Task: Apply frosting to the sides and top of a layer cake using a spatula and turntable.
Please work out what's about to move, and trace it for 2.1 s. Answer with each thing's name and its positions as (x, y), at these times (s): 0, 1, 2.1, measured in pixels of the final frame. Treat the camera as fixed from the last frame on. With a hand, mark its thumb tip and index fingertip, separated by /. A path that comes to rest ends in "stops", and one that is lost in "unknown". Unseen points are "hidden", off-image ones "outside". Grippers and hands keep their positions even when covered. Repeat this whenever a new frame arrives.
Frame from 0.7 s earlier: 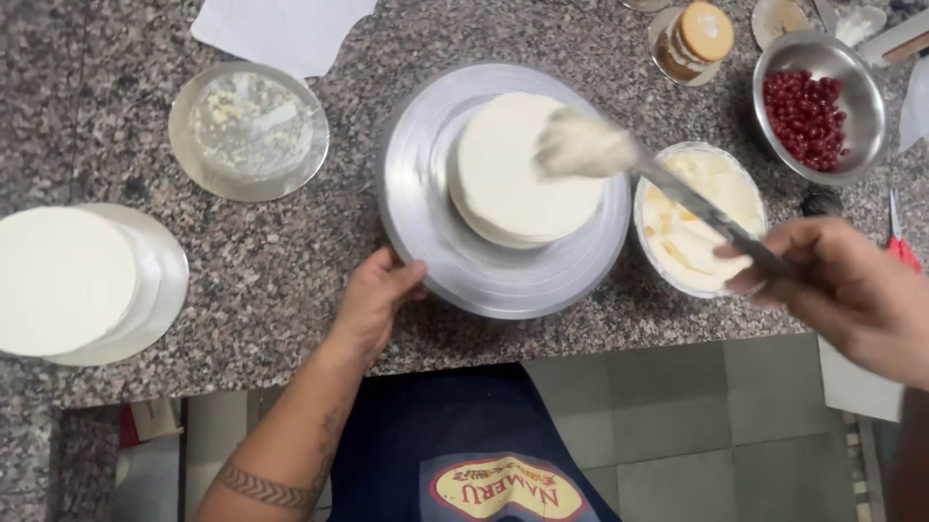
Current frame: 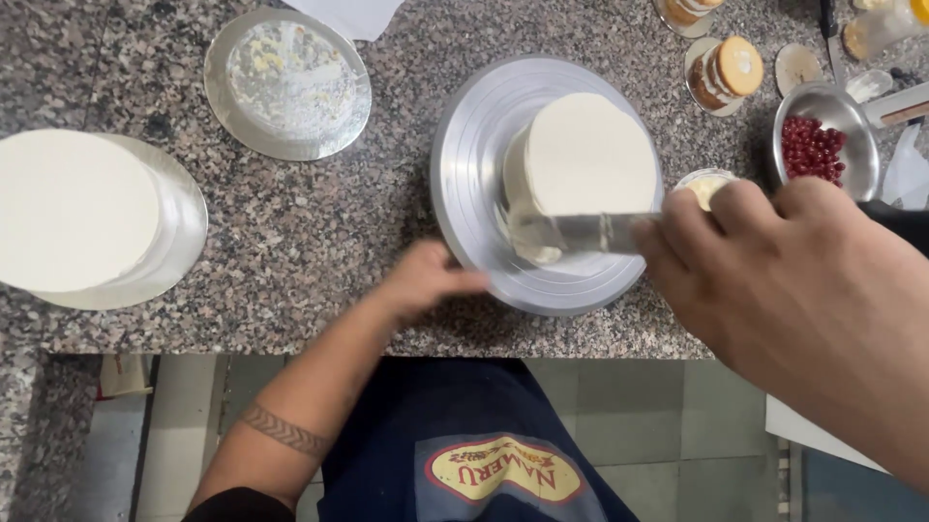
left hand: (489, 283)/(494, 265) (500, 275)/(499, 263) (480, 255)/(478, 256)
right hand: (739, 295)/(670, 222) (740, 272)/(734, 234) (752, 261)/(743, 222)

